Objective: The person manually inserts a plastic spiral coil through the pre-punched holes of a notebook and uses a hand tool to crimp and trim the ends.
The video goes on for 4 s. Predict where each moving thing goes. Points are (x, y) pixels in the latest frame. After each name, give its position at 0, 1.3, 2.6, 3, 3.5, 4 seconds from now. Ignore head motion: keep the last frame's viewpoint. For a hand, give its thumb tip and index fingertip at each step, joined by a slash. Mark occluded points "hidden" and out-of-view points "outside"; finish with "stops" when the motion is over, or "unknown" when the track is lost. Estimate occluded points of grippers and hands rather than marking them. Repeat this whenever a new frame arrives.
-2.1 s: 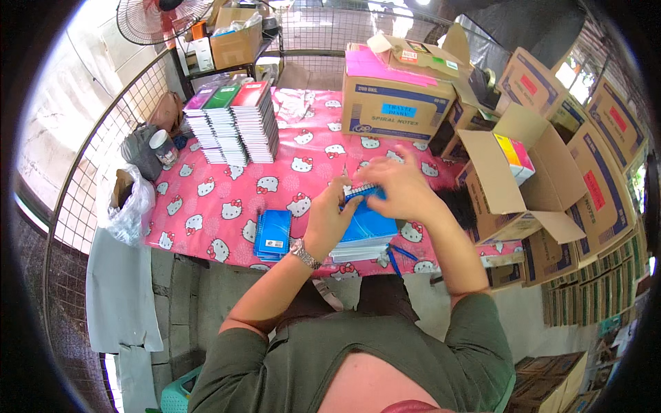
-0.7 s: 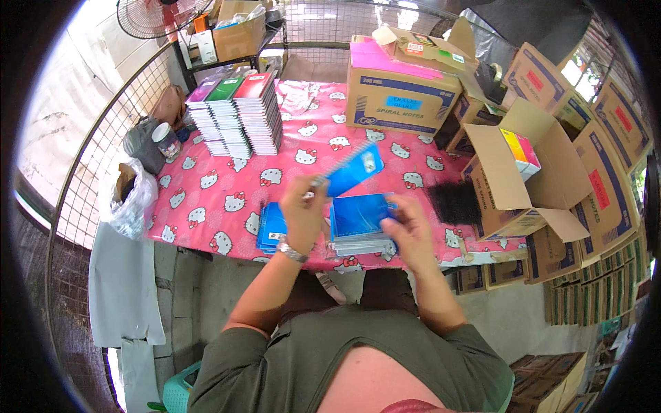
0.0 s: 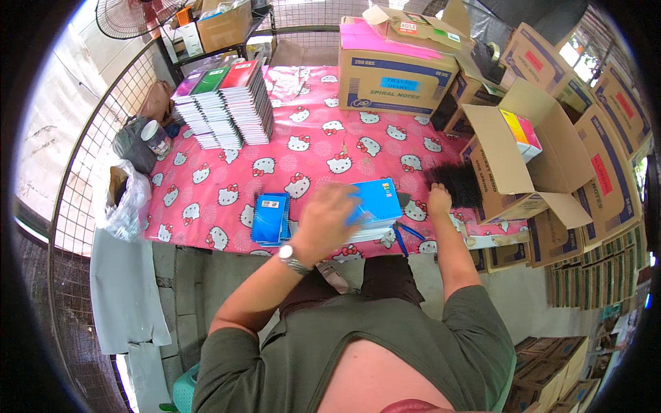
blue notebook: (368, 202) (365, 200) (374, 197) stops
dark green rubber pad: hidden hidden (388, 174) (415, 186) (396, 177) (406, 171)
black spiral coil: (435, 182) (420, 197) (413, 208) (420, 204) (410, 199) (396, 191)
left hand: (360, 212)/(357, 201) (381, 189)/(377, 179) (368, 198)/(358, 179) (381, 201)/(374, 182) (380, 202)/(373, 176) (362, 188)/(357, 170)
right hand: (427, 193)/(434, 188) (407, 195)/(404, 183) (379, 180)/(382, 170) (441, 187)/(407, 176) (409, 185)/(388, 172) (405, 177)/(379, 165)

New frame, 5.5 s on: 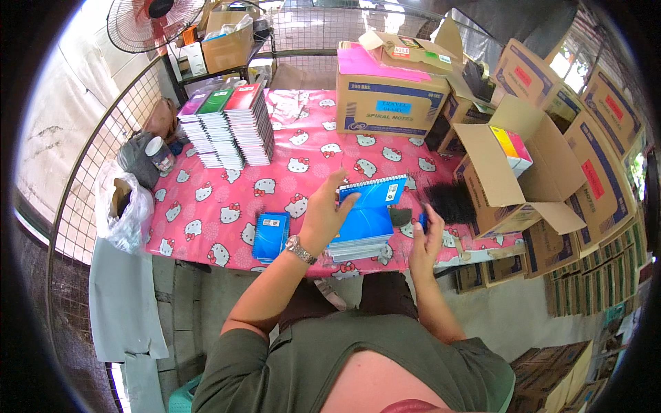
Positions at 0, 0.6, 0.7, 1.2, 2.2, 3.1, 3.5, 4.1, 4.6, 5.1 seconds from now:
blue notebook: (372, 194) (376, 192) (374, 189) (273, 237) stops
blue notebook: (364, 223) (364, 223) (364, 223) (364, 223) (375, 216) (383, 195) (371, 220) (401, 218) (399, 218) (428, 210)
blue-handled pliers: (423, 220) (365, 213) (361, 215) (391, 246) (393, 253) stops
black spiral coil: (373, 181) (375, 182) (373, 182) (285, 235) hidden (290, 228) stops
black spiral coil: hidden hidden hidden hidden (407, 229) (405, 215) (405, 207) (420, 204) (413, 214) (420, 211)
left hand: (357, 190)/(347, 180) (349, 199)/(347, 189) (347, 200)/(346, 189) (276, 209)/(275, 204) (366, 200)/(363, 207) (335, 183)/(336, 183) (345, 230)/(316, 221) (358, 238)/(361, 229) (357, 242)/(360, 231) (371, 205)/(367, 194)
right hand: (413, 224)/(426, 207) (364, 224)/(371, 198) (360, 235)/(362, 214) (387, 248)/(391, 234) (382, 238)/(387, 230) (392, 205)/(390, 197) (377, 202)/(374, 202) (406, 194)/(399, 182) (402, 210)/(396, 201) (402, 206)/(398, 191)

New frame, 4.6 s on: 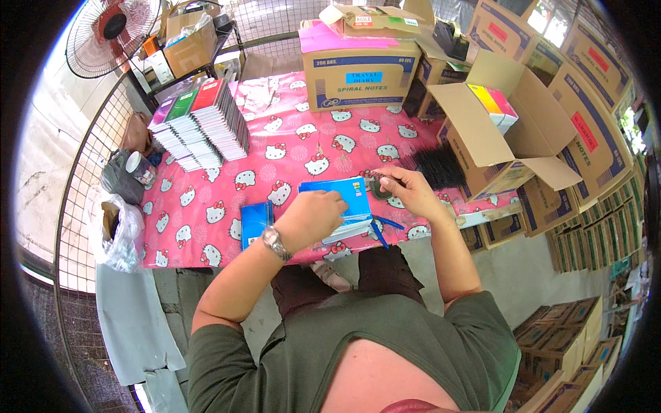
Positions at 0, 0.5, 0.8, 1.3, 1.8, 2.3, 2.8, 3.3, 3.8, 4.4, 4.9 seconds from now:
blue notebook: (337, 198) (338, 189) (336, 191) (328, 197) (332, 199) (341, 198) (339, 196) (337, 189) (338, 178) (343, 172) (261, 179)
blue-handled pliers: (381, 226) (381, 226) (381, 226) (381, 226) (381, 226) (381, 226) (381, 226) (381, 226) (382, 228) (330, 196) (386, 186)
dark green rubber pad: (379, 189) (379, 189) (379, 189) (379, 189) (370, 178) (374, 168) (346, 166) (344, 162) (378, 187) stops
black spiral coil: (395, 185) (400, 181) (400, 183) (393, 194) (380, 201) (380, 192) (356, 184) (344, 175) (338, 161) (339, 161) (242, 178)
left hand: (340, 222)/(341, 210) (347, 181)/(342, 171) (354, 183)/(344, 174) (359, 200)/(358, 185) (345, 198)/(330, 183) (343, 192)/(334, 174) (331, 185)/(327, 170) (328, 181)/(320, 165) (326, 169)/(317, 161) (318, 180)/(315, 170) (245, 196)/(242, 190)
right hand: (382, 182)/(375, 173) (380, 177)/(373, 163) (382, 184)/(376, 170) (375, 196)/(371, 168) (367, 168)/(371, 161) (386, 171)/(361, 158) (358, 174)/(336, 166) (349, 167)/(344, 160) (382, 234)/(389, 214) (336, 213)/(338, 178) (376, 193)/(384, 170)

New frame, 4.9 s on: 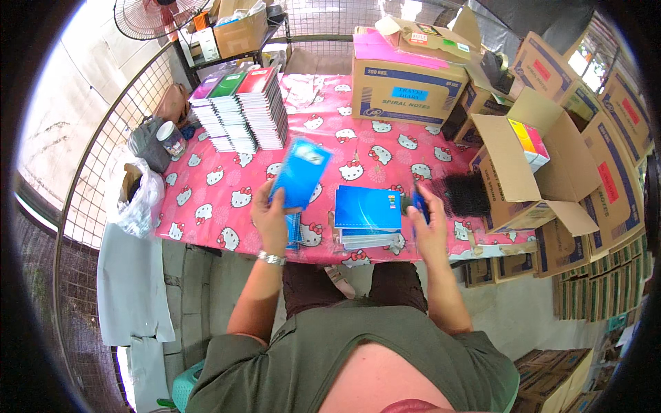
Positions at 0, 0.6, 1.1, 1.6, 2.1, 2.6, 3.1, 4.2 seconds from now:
blue notebook: (299, 173) (291, 219) stops
blue notebook: (368, 209) (368, 209) (392, 197) (395, 191) (392, 192) (408, 197) (416, 202) (400, 202)
blue-handled pliers: (420, 204) (407, 239) stops
dark green rubber pad: (407, 202) (407, 202) (407, 202) (407, 202) (407, 202) (401, 195) (411, 186) (394, 168)
black spiral coil: (283, 168) (272, 214) (272, 214) (272, 214) (272, 214) hidden hidden hidden
black spiral coil: hidden (450, 196) (442, 196) (433, 199) (430, 204) (418, 217) (419, 215) (385, 193)
left hand: (280, 187)/(277, 180) (344, 216)/(344, 200) (378, 193)/(380, 185) (394, 189)/(387, 181) (397, 198)/(399, 184) (384, 199)/(376, 184) (394, 208)/(384, 188) (365, 194)/(359, 181)
right hand: (409, 209)/(420, 188) (443, 206)/(450, 202) (427, 191)/(423, 177) (418, 194)/(417, 186) (417, 199)/(415, 179) (399, 197)/(407, 188) (417, 200)/(398, 181) (400, 172)/(377, 160)

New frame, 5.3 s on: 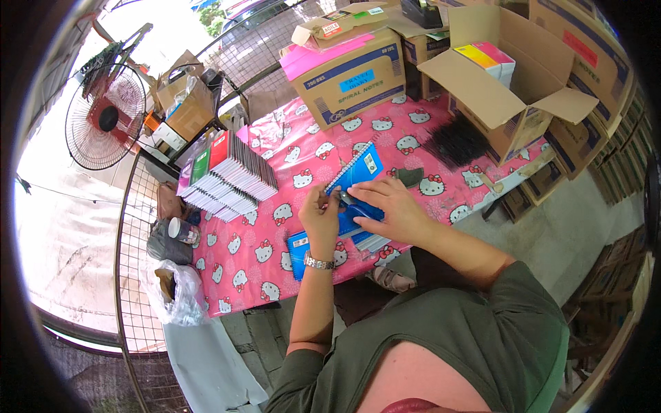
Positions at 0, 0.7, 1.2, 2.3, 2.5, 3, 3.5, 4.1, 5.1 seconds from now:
blue notebook: (354, 176) (293, 227) (306, 250) (326, 239) stops
blue notebook: (353, 215) (353, 215) (353, 215) (373, 203) (363, 198) (371, 197) (373, 196) (377, 196) (376, 200)
blue-handled pliers: (357, 205) (415, 185) (421, 217) stops
dark green rubber pad: (410, 177) (410, 177) (410, 177) (410, 177) (410, 177) (410, 177) (405, 168) (401, 162) (407, 164)
black spiral coil: (348, 166) (276, 224) hidden hidden hidden hidden hidden hidden hidden
black spiral coil: hidden hidden (433, 153) (420, 176) (412, 173) (414, 180) (414, 185) (417, 185) (396, 194)
left hand: (335, 191)/(330, 182) (281, 242)/(280, 239) (306, 233)/(295, 216) (362, 210)/(367, 199) (363, 191)/(360, 181) (372, 187)/(366, 180) (374, 188)/(368, 181) (382, 191)/(377, 182) (376, 197)/(362, 180)
right hand: (362, 221)/(352, 191) (411, 196)/(410, 177) (429, 165)/(431, 157) (403, 181)/(391, 171) (396, 181)/(387, 171) (401, 185)/(391, 175) (399, 190)/(389, 181) (397, 158)/(406, 152) (389, 174)/(368, 169)

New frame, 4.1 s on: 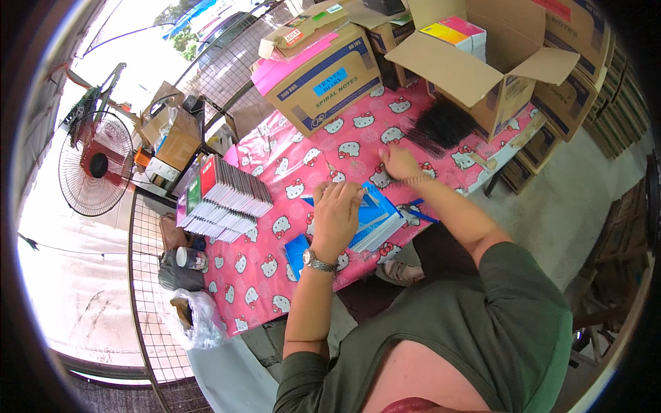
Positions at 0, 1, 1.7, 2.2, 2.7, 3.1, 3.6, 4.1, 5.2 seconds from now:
blue notebook: (353, 202) (351, 208) (348, 202) (355, 200) (348, 190) (334, 182) (338, 179) (330, 182) (301, 260)
blue-handled pliers: (413, 210) (413, 210) (413, 210) (413, 210) (413, 210) (414, 210) (341, 206) (340, 217) (410, 208)
dark green rubber pad: (384, 158) (366, 170) (336, 174) (337, 174) (379, 161) (395, 175) stops
black spiral coil: (398, 182) (379, 194) (353, 186) (353, 189) (338, 183) (322, 172) (328, 173) (320, 179) hidden
left hand: (363, 194)/(357, 186) (360, 201)/(342, 187) (332, 202)/(322, 194) (334, 203)/(328, 199) (325, 200)/(320, 198) (314, 194)/(317, 205) (320, 199)/(317, 199) (317, 208)/(313, 205) (350, 231)/(345, 218)
right hand: (380, 154)/(389, 146) (364, 177)/(344, 175) (340, 174)/(323, 175) (339, 178)/(324, 185) (375, 172)/(379, 159) (417, 219)/(412, 200) (349, 219)/(338, 192) (345, 228)/(334, 207) (423, 144)/(422, 140)

